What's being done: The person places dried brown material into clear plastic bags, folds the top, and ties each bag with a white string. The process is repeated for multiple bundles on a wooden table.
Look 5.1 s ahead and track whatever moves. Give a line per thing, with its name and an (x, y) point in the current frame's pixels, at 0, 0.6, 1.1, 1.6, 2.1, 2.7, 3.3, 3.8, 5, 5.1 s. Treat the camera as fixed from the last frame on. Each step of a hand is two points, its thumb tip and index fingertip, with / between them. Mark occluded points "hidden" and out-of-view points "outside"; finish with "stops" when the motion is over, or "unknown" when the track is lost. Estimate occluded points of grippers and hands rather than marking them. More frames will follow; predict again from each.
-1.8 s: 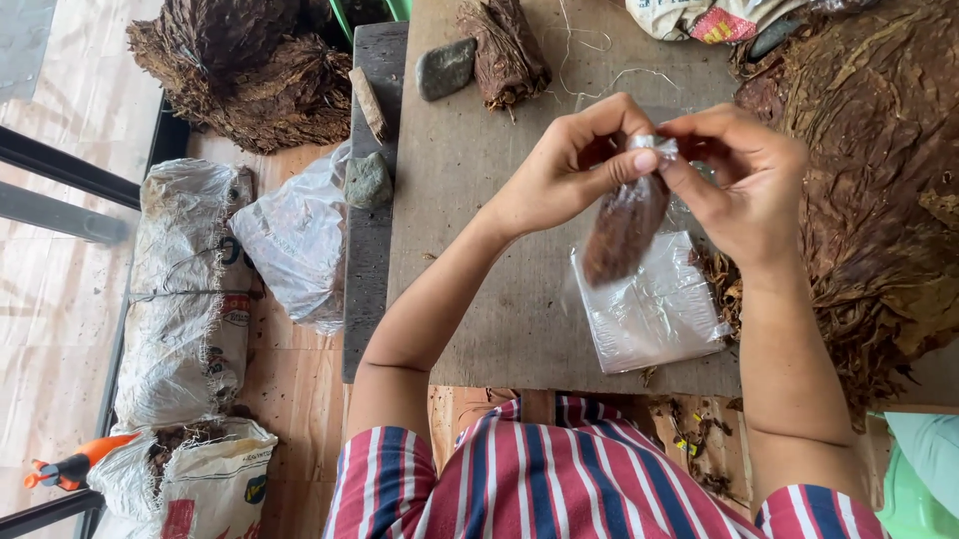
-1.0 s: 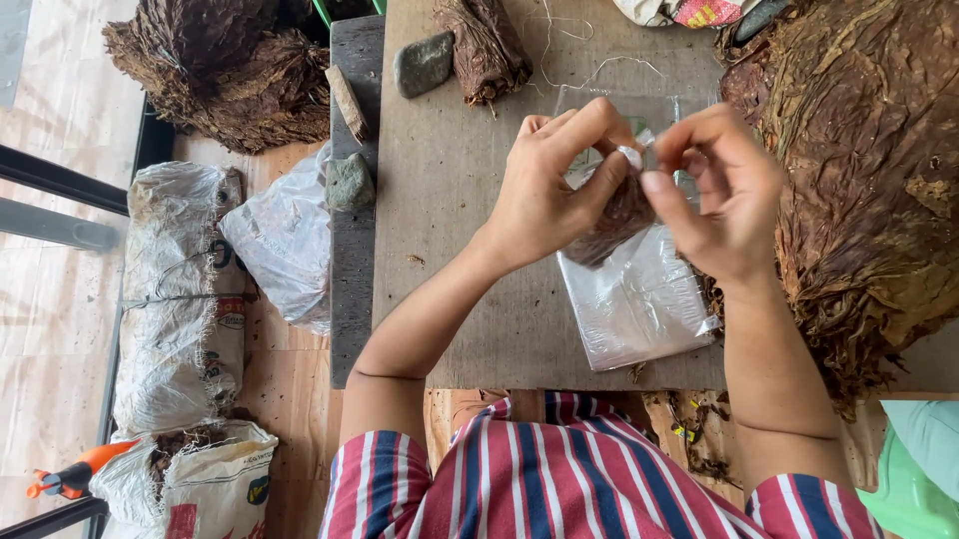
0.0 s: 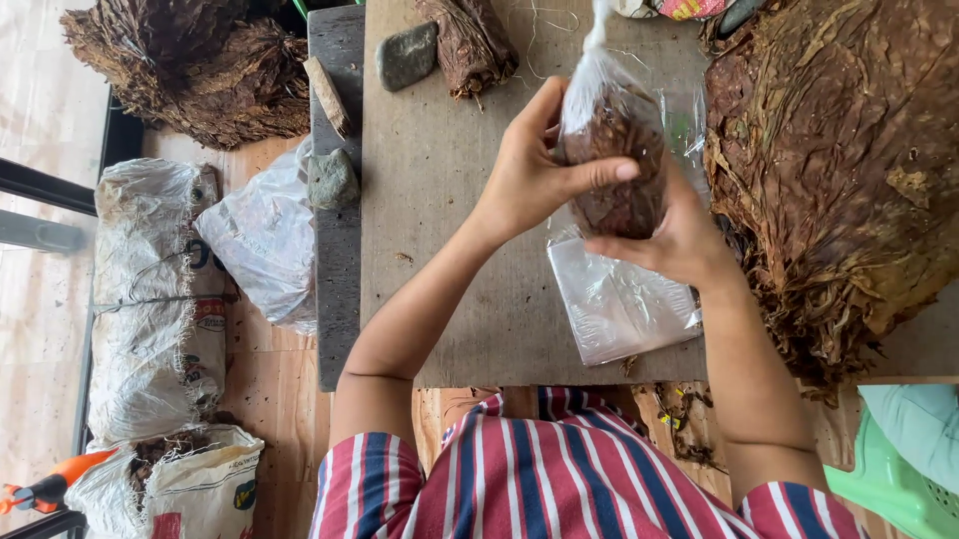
knotted clear bag of dried tobacco: (614, 157) (606, 210) (637, 123) hidden hidden hidden hidden hidden outside outside
clear plastic bag: hidden hidden hidden (637, 185) (631, 239) (632, 183) (602, 158) (618, 210) (588, 217) (600, 216)
left hand: (629, 177)/(603, 110) (655, 200)/(651, 155) (682, 88)/(661, 78) (662, 145)/(676, 137) (610, 227)/(620, 223) (599, 179)/(577, 204) (585, 143)/(551, 87) (587, 195)/(568, 189) (561, 196)/(569, 155) (586, 248)/(600, 190)
right hand: (598, 241)/(611, 139) (610, 254)/(599, 207) (676, 283)/(716, 212) (629, 320)/(640, 289) (681, 249)/(673, 237) (732, 185)/(735, 98) (665, 176)/(690, 175) (655, 181)/(674, 190) (597, 212)/(627, 178) (606, 203)/(642, 173)

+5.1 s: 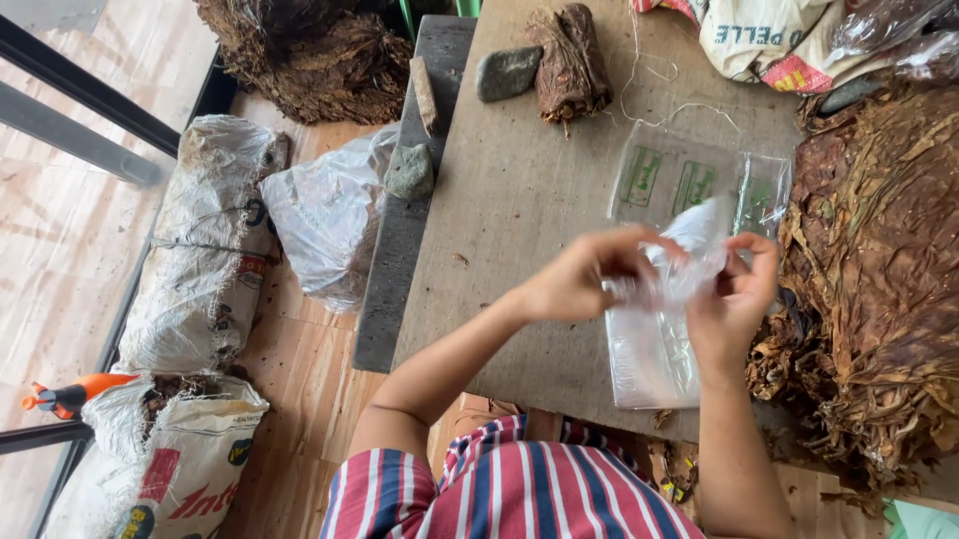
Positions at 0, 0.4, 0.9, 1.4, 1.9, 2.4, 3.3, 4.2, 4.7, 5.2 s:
clear plastic bag: (670, 269) (666, 310) (649, 317) (622, 320) (653, 338) (659, 336) (647, 332) (588, 317) (618, 300) (648, 291)
left hand: (652, 298)/(679, 245) (620, 328)/(649, 288) (624, 318)/(636, 304) (623, 303)/(602, 307) (632, 332)/(632, 329) (633, 306)/(630, 292) (624, 312)/(641, 303) (561, 259)/(571, 232) (561, 275)/(594, 230) (577, 298)/(611, 238)
right hand: (676, 258)/(719, 237) (687, 300)/(706, 298) (652, 313)/(674, 313) (630, 338)/(652, 315) (648, 350)/(695, 315) (702, 346)/(725, 346) (659, 332)/(681, 318) (604, 368)/(600, 367) (668, 323)/(631, 306) (662, 307)/(666, 319)

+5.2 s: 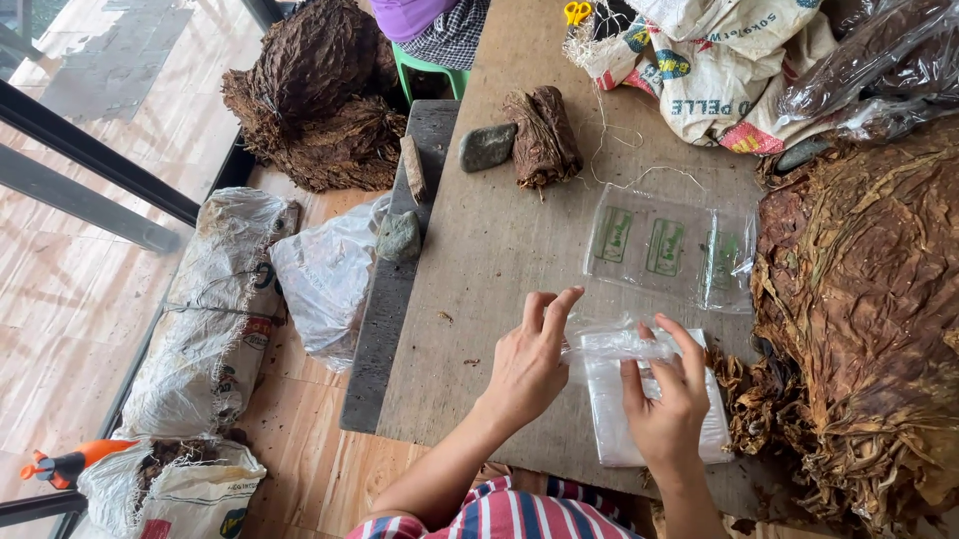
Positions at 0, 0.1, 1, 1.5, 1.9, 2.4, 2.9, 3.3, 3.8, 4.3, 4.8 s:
clear plastic bag: (614, 343) (618, 344) (609, 396) (620, 384) (627, 377) (601, 373) (619, 385) (601, 366) (605, 326) (595, 287) (569, 252)
left hand: (550, 351)/(575, 293) (556, 358)/(578, 295) (580, 354)/(594, 356) (580, 359)/(589, 353) (574, 367)/(569, 358) (511, 297)/(546, 282) (546, 361)/(577, 317) (538, 358)/(565, 280) (520, 314)/(535, 241) (471, 284)/(475, 210) (538, 283)/(571, 225)
right hand: (628, 358)/(635, 370) (635, 357)/(641, 371) (607, 399)/(619, 356) (598, 396)/(651, 344) (627, 382)/(659, 346) (657, 393)/(650, 380) (664, 417)/(674, 358) (663, 394)/(655, 371) (678, 396)/(678, 373) (785, 389)/(796, 349) (666, 306)/(669, 279)

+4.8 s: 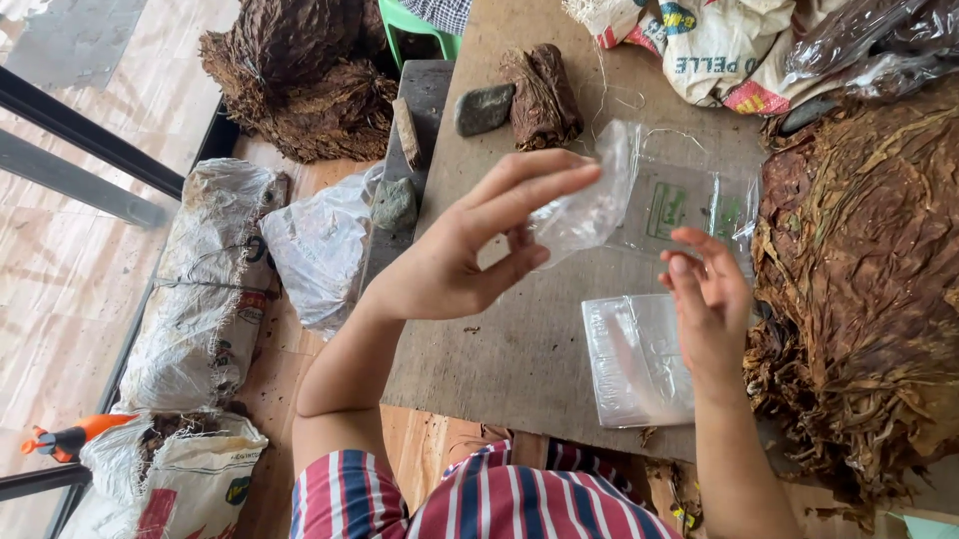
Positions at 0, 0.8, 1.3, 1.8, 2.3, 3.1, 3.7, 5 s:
clear plastic bag: (581, 202) (640, 181) (672, 217) (727, 186) (710, 221) (672, 203) (656, 172) (666, 224)
rolled bundle of dried tobacco: (530, 102) (530, 102) (530, 102) (530, 94) (527, 82) (560, 210) (581, 199) (655, 238)
left hand: (548, 237)/(586, 172) (551, 196)/(549, 120) (595, 254)/(646, 234) (549, 95)/(517, 74) (509, 124)/(522, 81) (492, 251)/(489, 216) (528, 233)/(531, 215) (565, 278)/(551, 264)
right hand: (673, 265)/(676, 237) (723, 225)/(724, 215) (695, 237)/(725, 261) (786, 201)/(784, 182) (766, 221)/(756, 205) (678, 213)/(679, 180) (599, 241)/(560, 188) (802, 234)/(819, 144)

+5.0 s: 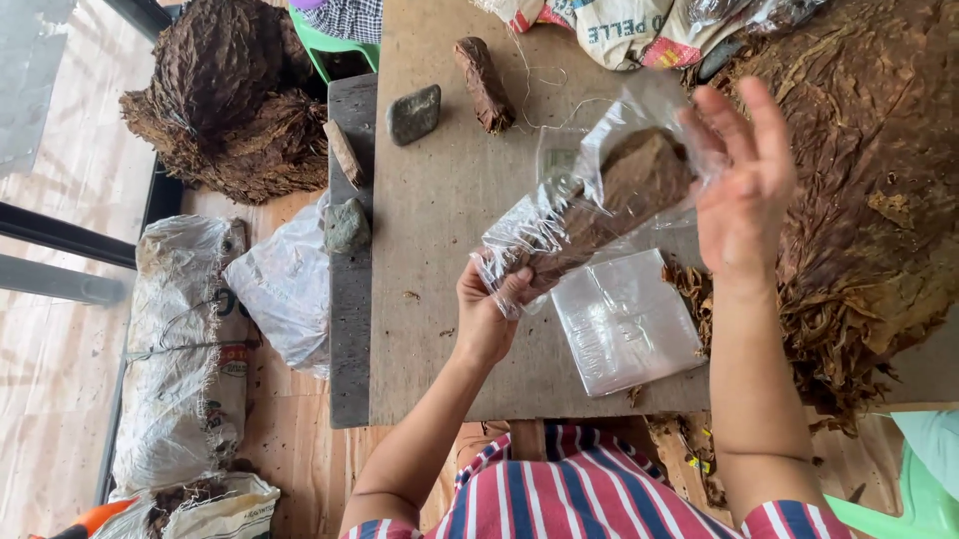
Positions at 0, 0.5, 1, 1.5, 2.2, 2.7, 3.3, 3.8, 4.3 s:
clear plastic bag: (607, 195) (650, 135) (571, 158) (563, 177) (628, 146) (708, 166) (633, 183) (613, 216) (577, 206)
rolled bundle of dried tobacco: (602, 210) (656, 141) (580, 198) (562, 211) (617, 208) (654, 209) (600, 228) (567, 261) (546, 260)
left hand: (527, 266)/(511, 256) (354, 189)/(285, 147) (495, 128)/(508, 103) (553, 115)/(576, 106) (613, 195)/(602, 201) (599, 264)/(597, 174) (617, 289)/(613, 198) (587, 289)/(582, 271) (565, 281)/(568, 269)
right hand: (727, 179)/(727, 91) (747, 157)/(730, 131) (665, 216)/(656, 167) (646, 278)/(608, 178) (564, 266)/(560, 214) (720, 131)/(686, 138) (623, 169)/(611, 159) (746, 55)/(742, 57) (752, 75)/(739, 33)

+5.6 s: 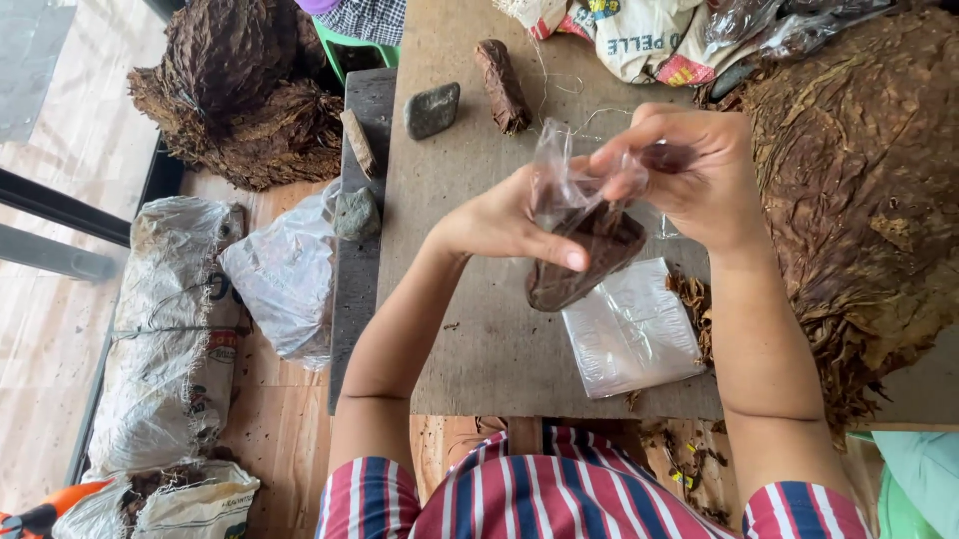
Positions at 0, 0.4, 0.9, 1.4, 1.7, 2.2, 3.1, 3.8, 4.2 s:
clear plastic bag: (584, 225) (574, 218) (551, 160) (547, 169) (570, 219) (568, 233) (624, 297) (709, 376) (699, 164)
rolled bundle of dried tobacco: (584, 255) (574, 245) (567, 186) (561, 191) (541, 258) (550, 260) hidden (710, 424) (704, 168)
left hand: (596, 266)/(635, 169) (602, 190)/(630, 182) (577, 99)/(593, 126) (568, 104)/(594, 118) (620, 227)/(617, 205) (597, 191)/(616, 201) (612, 342)/(603, 317) (680, 264)/(696, 266) (602, 111)/(596, 125)
right hand: (612, 186)/(604, 162) (614, 221)/(613, 101) (544, 242)/(558, 227) (549, 254)/(560, 216) (562, 229)/(570, 153) (649, 126)/(635, 119) (660, 327)/(657, 337) (761, 249)/(760, 242) (601, 155)/(601, 157)

